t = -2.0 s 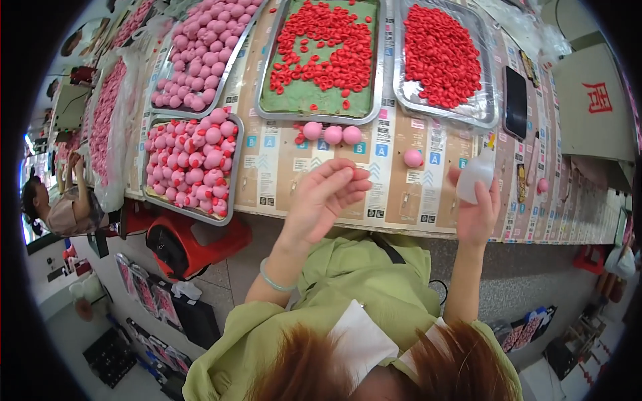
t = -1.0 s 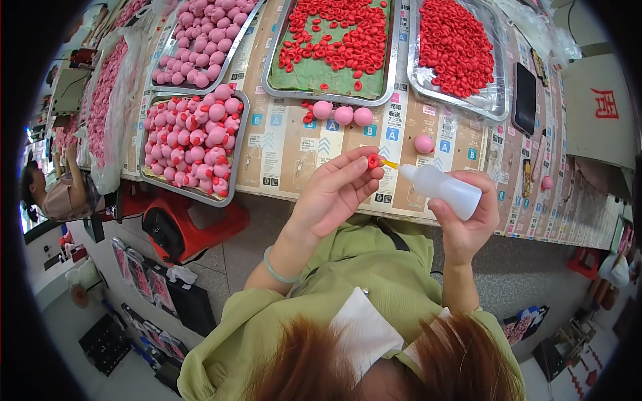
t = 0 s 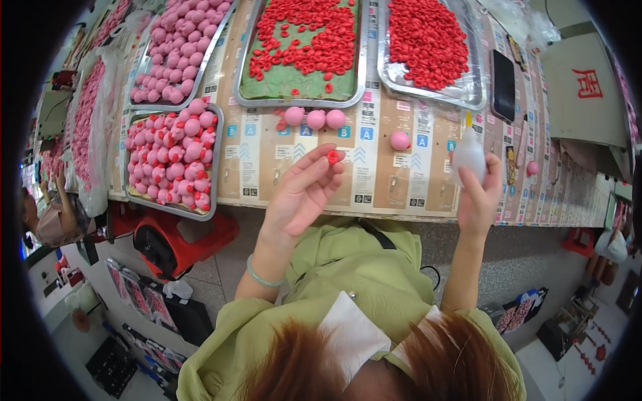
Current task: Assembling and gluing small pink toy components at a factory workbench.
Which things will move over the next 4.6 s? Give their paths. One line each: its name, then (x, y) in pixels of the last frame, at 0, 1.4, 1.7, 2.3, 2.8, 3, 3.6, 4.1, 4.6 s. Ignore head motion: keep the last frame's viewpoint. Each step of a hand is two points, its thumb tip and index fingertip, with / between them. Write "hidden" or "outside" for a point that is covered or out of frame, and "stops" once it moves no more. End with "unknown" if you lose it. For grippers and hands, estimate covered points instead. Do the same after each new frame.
white glue bottle with yellow nozzle: (468, 157) (463, 145) stops
small red toy foot piece: (333, 157) (364, 177) (365, 180) (369, 193) (367, 200) (366, 202) (388, 197) (385, 188) hidden
pink round toy body: (399, 140) (379, 179) (379, 183) (381, 191) (379, 197) (378, 198) (371, 191) (368, 192) (213, 154)
left hand: (321, 162)/(330, 146) (360, 186)/(360, 168) (361, 190)/(365, 178) (363, 184)/(390, 181) (358, 190)/(389, 188) (358, 189)/(389, 189) (377, 209)/(364, 164) (363, 197)/(364, 174) (222, 153)/(210, 138)
right hand: (465, 170)/(480, 153) (377, 196)/(386, 158) (379, 197)/(384, 165) (381, 207)/(384, 169) (370, 211)/(382, 179) (370, 211)/(381, 180) (372, 213)/(375, 174) (390, 201)/(387, 184) (379, 188)/(381, 161)

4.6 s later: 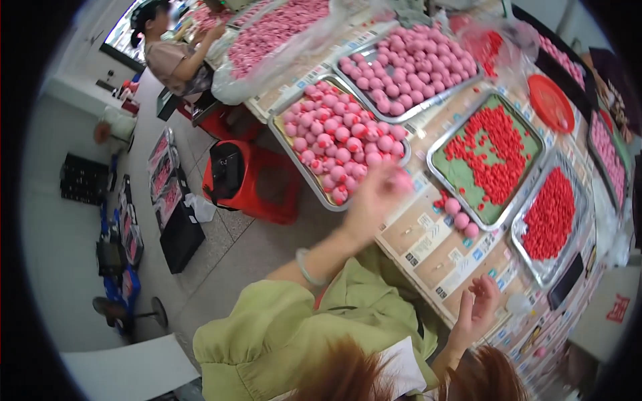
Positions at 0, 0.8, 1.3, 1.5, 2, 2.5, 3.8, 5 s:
white glue bottle with yellow nozzle: (518, 304) (518, 304) (518, 304) (518, 304) (531, 299) (542, 285) outside outside
pink round toy body: (399, 181) (308, 95) hidden hidden hidden hidden hidden hidden
left hand: (407, 187)/(403, 168) (312, 94)/(307, 91) (464, 167)/(468, 162) (504, 191)/(508, 190) (463, 179)/(467, 178) (439, 131)/(442, 129) outside outside
right hand: (467, 294)/(483, 279) (483, 295)/(496, 285) (502, 327)/(518, 338) (504, 322)/(525, 337) (523, 300)/(531, 292) (540, 284)/(549, 268) outside outside

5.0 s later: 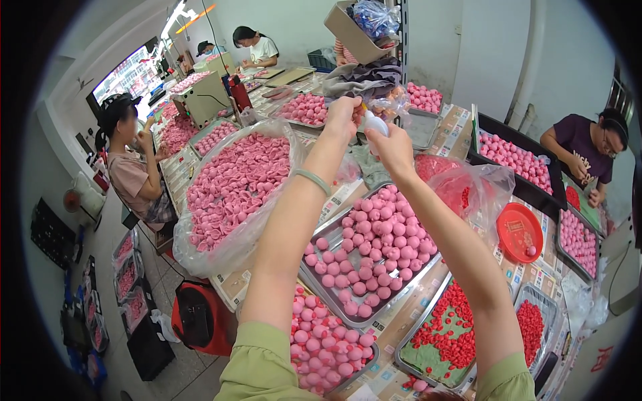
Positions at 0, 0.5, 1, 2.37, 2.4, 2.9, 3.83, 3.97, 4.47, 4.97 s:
white glue bottle with yellow nozzle: (375, 127) (381, 155) (413, 190) outside outside outside stops
left hand: (359, 97)/(360, 99) (348, 93)/(349, 95) (345, 122)/(343, 119) outside outside outside outside stops
right hand: (369, 131)/(376, 133) (378, 152)/(373, 148) (420, 191)/(404, 174) outside outside outside outside stops

